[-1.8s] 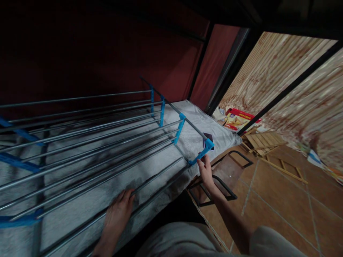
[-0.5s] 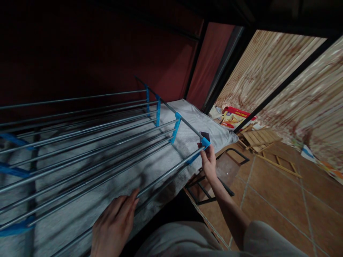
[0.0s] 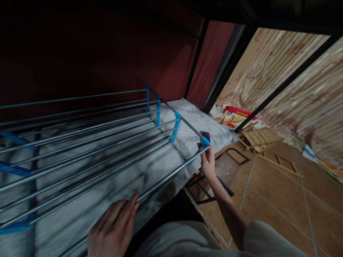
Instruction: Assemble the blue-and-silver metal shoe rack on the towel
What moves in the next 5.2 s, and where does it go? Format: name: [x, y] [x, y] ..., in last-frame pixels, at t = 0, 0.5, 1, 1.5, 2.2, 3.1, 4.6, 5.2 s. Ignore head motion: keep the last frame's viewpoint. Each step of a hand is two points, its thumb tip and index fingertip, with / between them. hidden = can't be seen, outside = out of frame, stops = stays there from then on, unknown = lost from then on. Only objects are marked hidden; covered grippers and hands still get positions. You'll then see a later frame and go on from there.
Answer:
silver metal rod: [137, 201] [140, 198] [142, 199] [152, 196] [143, 202] [138, 213] [136, 212] [151, 196]
blue-and-silver shoe rack frame: [102, 148] [103, 146] [106, 146] [106, 162] [112, 160] [114, 158] [113, 160] [116, 153]
left hand: [135, 209]/[140, 193] [135, 212]/[143, 195] [134, 215]/[143, 195] [144, 208]/[143, 195] unknown
right hand: [201, 150]/[202, 144] [202, 150]/[202, 144] [201, 150]/[202, 143] [174, 191]/[161, 185] [157, 197]/[153, 193] [106, 242]/outside [113, 236]/[93, 244] [109, 239]/[92, 243]

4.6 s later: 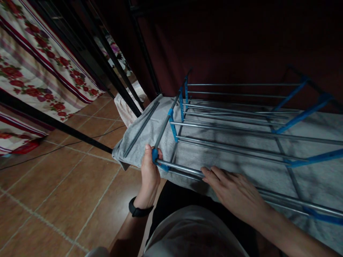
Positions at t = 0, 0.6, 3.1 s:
silver metal rod: [233, 185] [252, 188] [218, 168]
blue-and-silver shoe rack frame: [230, 136] [234, 131] [225, 123]
left hand: [148, 143]/[159, 156] [149, 144]/[160, 155] [215, 167]/[220, 165]
right hand: [211, 180]/[202, 172] [209, 179]/[203, 171] outside

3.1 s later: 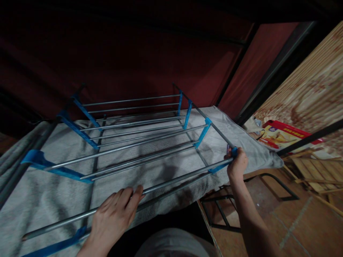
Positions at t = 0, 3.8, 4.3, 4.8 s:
silver metal rod: hidden [142, 144] [137, 143] [132, 143]
right hand: [239, 148]/[231, 152] [143, 144]/[141, 146] [140, 143]/[140, 144] [136, 146]/[133, 145]

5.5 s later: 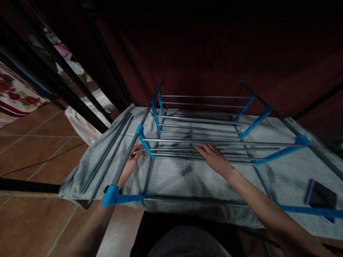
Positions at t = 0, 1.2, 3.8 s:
silver metal rod: [204, 151] [214, 153] [201, 147]
left hand: [142, 152]/[142, 148] [152, 148]/[150, 146] [245, 156]/[251, 156]

